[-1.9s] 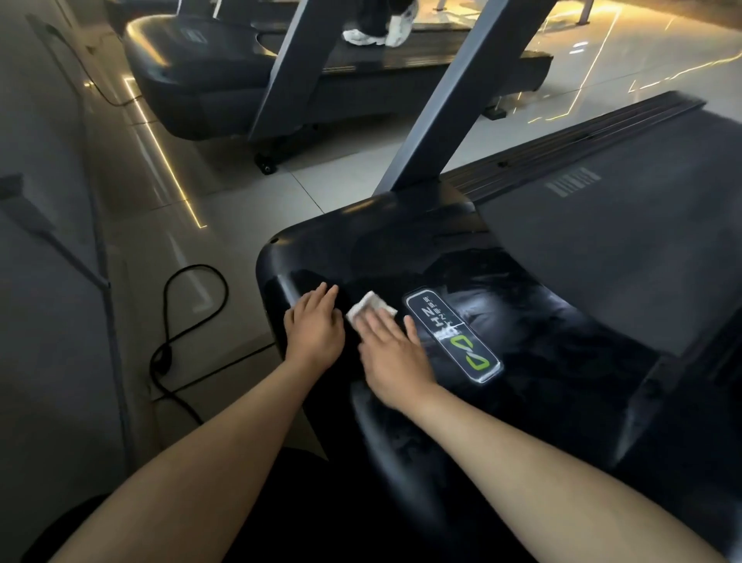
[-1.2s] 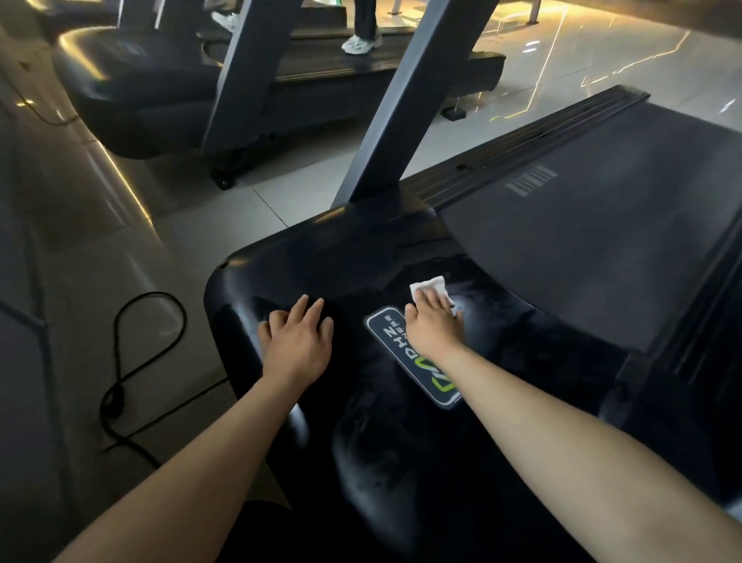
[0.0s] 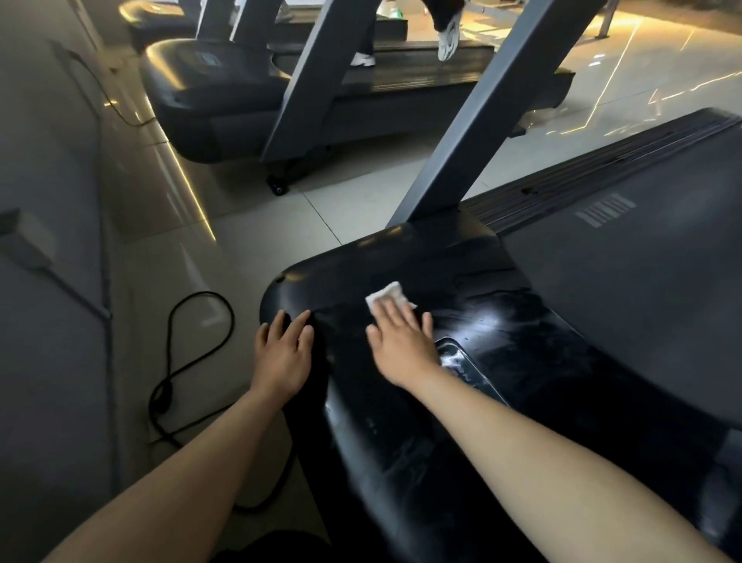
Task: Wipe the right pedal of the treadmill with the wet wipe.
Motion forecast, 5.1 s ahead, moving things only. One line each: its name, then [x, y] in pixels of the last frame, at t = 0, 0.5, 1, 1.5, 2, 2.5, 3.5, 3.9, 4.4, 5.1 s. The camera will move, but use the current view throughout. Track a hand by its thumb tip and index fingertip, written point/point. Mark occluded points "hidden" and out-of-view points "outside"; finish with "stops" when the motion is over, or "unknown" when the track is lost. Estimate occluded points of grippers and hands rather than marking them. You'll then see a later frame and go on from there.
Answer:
white wet wipe: [388, 300] [302, 319] [284, 303] [300, 274] [279, 258] [288, 258] [287, 282] [322, 262] [358, 258] [328, 241]
left hand: [306, 326]/[305, 315] [272, 349]/[271, 325] [257, 341]/[256, 320] [239, 322]/[254, 316] [232, 292]/[254, 289] [230, 291]/[260, 295] [276, 307]/[275, 291] [274, 307]/[280, 286] [283, 291]/[284, 275] [293, 282]/[290, 265]
right hand: [372, 324]/[375, 297] [299, 347]/[287, 325] [274, 332]/[267, 309] [284, 298]/[286, 277] [272, 272]/[273, 267] [279, 268]/[278, 268] [281, 304]/[271, 288] [310, 285]/[307, 274] [340, 278]/[346, 261] [318, 255]/[319, 254]

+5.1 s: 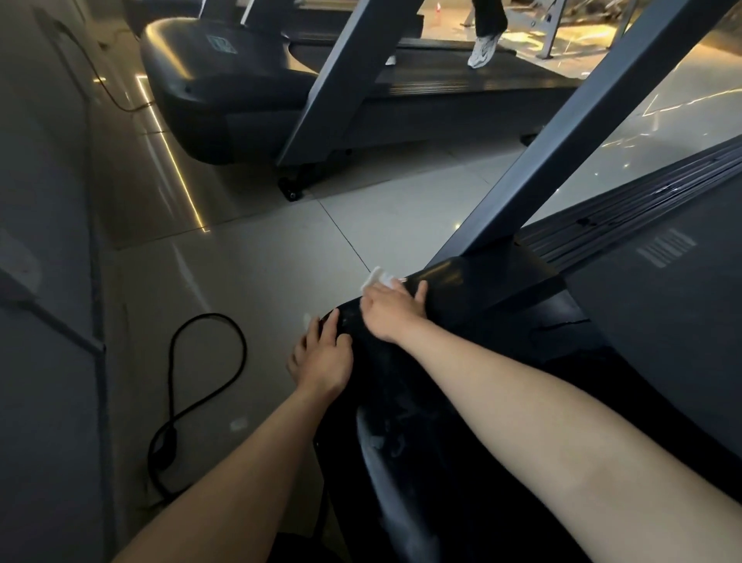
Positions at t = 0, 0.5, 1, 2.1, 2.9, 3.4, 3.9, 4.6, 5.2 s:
white wet wipe: [379, 281] [449, 309] [492, 350] [463, 353] [551, 330] [582, 324] [596, 320] [569, 295] [531, 303]
left hand: [341, 334]/[333, 309] [345, 336]/[340, 313] [366, 359]/[342, 328] [423, 377]/[416, 338] [527, 354]/[511, 327] [524, 348]/[509, 327] [494, 339]/[486, 304] [503, 332]/[492, 297] [502, 334]/[493, 297]
right hand: [369, 299]/[365, 295] [428, 327]/[432, 308] [473, 369]/[474, 340] [456, 385]/[444, 349] [540, 346]/[531, 322] [562, 341]/[558, 319] [581, 326]/[574, 316] [553, 305]/[553, 294] [517, 326]/[516, 301]

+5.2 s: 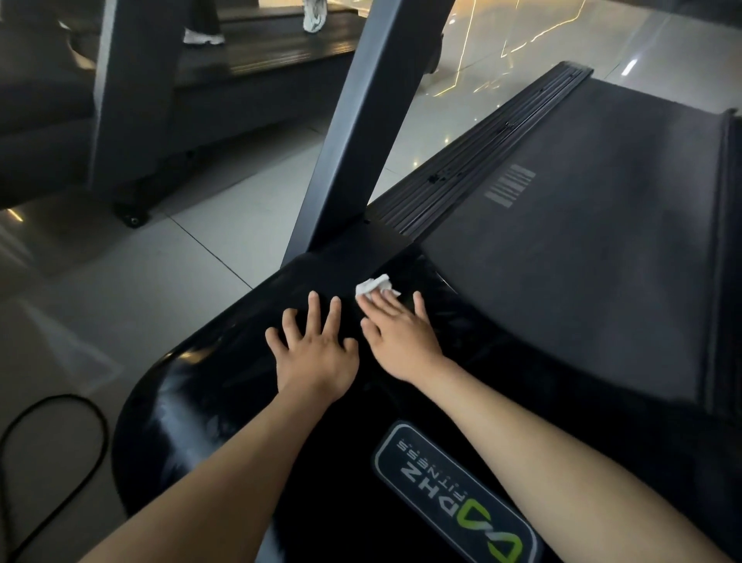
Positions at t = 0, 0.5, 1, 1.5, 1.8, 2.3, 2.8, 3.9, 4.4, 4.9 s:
white wet wipe: [376, 288] [345, 305] [320, 299] [283, 286] [293, 279] [294, 266] [275, 270] [333, 257] [342, 256] [367, 255]
left hand: [347, 334]/[333, 295] [329, 342]/[318, 299] [237, 357]/[212, 323] [220, 347]/[194, 317] [217, 341]/[195, 309] [236, 321]/[222, 296] [239, 325]/[227, 298] [268, 292]/[292, 254] [280, 277]/[315, 241] [289, 280]/[322, 266]
right hand: [366, 318]/[362, 289] [337, 331]/[329, 306] [298, 331]/[305, 298] [263, 311]/[270, 301] [265, 300]/[279, 284] [266, 293]/[281, 274] [256, 304]/[256, 280] [294, 270]/[327, 252] [300, 268]/[336, 249] [337, 267]/[364, 248]

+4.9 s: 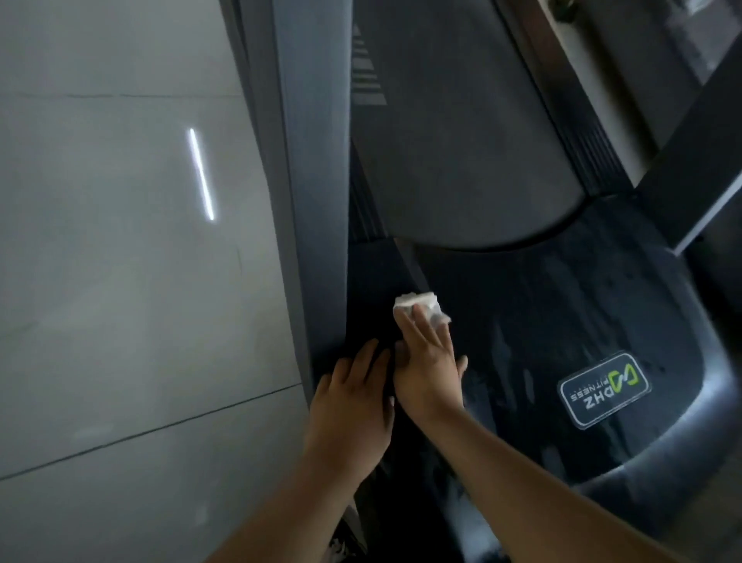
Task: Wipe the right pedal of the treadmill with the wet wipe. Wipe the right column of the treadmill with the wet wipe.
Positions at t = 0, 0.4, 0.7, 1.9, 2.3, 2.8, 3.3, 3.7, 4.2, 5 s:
white wet wipe: [420, 309] [396, 242] [416, 289] [406, 452] [462, 451] [443, 410] outside [405, 457] [380, 330] [372, 262]
left hand: [390, 410]/[387, 360] [378, 386]/[374, 365] [379, 383]/[376, 361] [377, 415]/[378, 363] [389, 436]/[381, 376] [380, 430]/[381, 376] [383, 445]/[379, 384] [350, 431]/[366, 380] [344, 343]/[288, 288] [339, 343]/[289, 284]
right hand: [407, 348]/[398, 302] [389, 273]/[379, 238] [409, 315]/[397, 284] [370, 503]/[390, 443] [422, 470]/[450, 434] [404, 432]/[433, 396] outside [369, 490]/[400, 449] [370, 372]/[372, 323] [368, 300]/[351, 258]

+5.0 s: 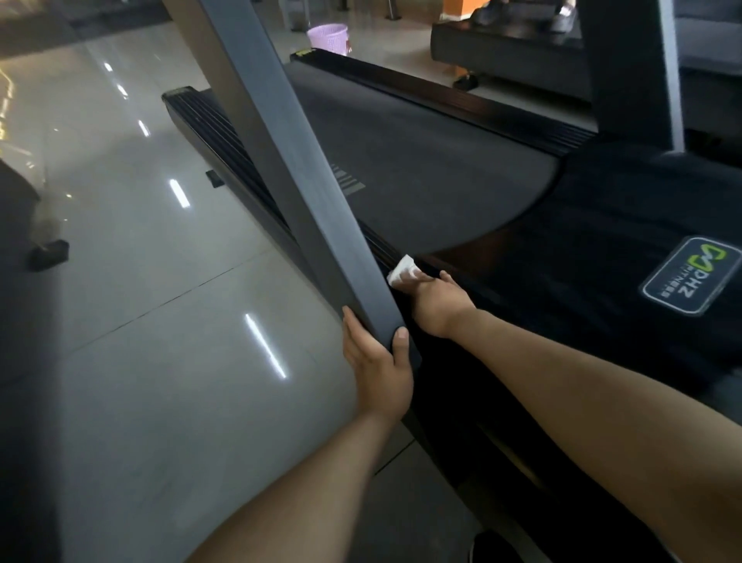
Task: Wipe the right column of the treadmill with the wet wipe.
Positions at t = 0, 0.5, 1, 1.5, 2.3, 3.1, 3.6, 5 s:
white wet wipe: [403, 273] [426, 342] [408, 353] [386, 342] [399, 351] [388, 308] [354, 238] [353, 256]
left hand: [401, 327]/[346, 310] [382, 348]/[349, 314] [384, 368]/[364, 331] [376, 367]/[379, 341] [370, 366]/[374, 344] [351, 281]/[326, 260] [321, 218]/[288, 193] [317, 214]/[287, 187]
right hand: [416, 304]/[386, 280] [432, 367]/[419, 345] [408, 362]/[407, 359] [388, 354]/[384, 344] [400, 358]/[400, 339] [387, 315]/[391, 313] [355, 257]/[354, 235] [345, 276]/[351, 243]

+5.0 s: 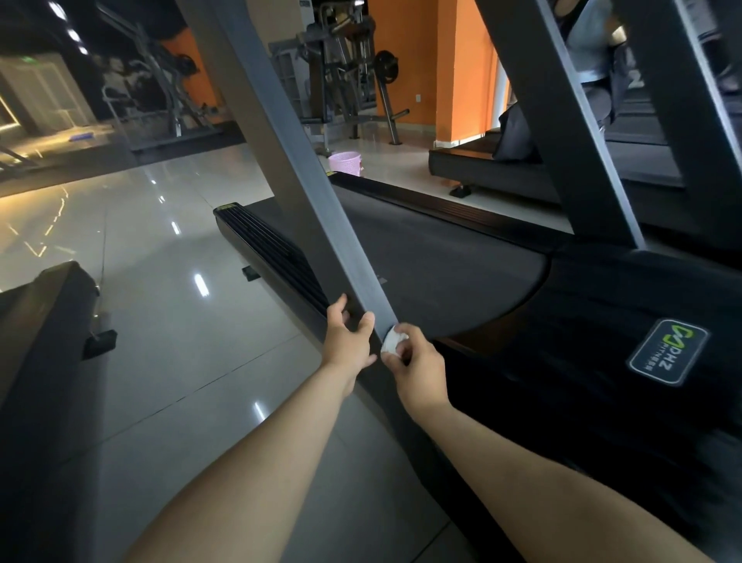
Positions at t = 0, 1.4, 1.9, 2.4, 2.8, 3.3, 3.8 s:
white wet wipe: [394, 341] [403, 347] [364, 275] [317, 190] [318, 180] [318, 168] [304, 146]
left hand: [368, 311]/[344, 292] [384, 348]/[364, 333] [349, 286]/[333, 270] [312, 218]/[302, 199] [338, 222]/[347, 199] [307, 182]/[305, 156] [299, 160]/[297, 133]
right hand: [388, 357]/[392, 332] [397, 359]/[409, 336] [362, 279]/[374, 262] [317, 196]/[327, 198] [341, 233]/[347, 234] [349, 204]/[342, 181] [327, 146]/[314, 142]

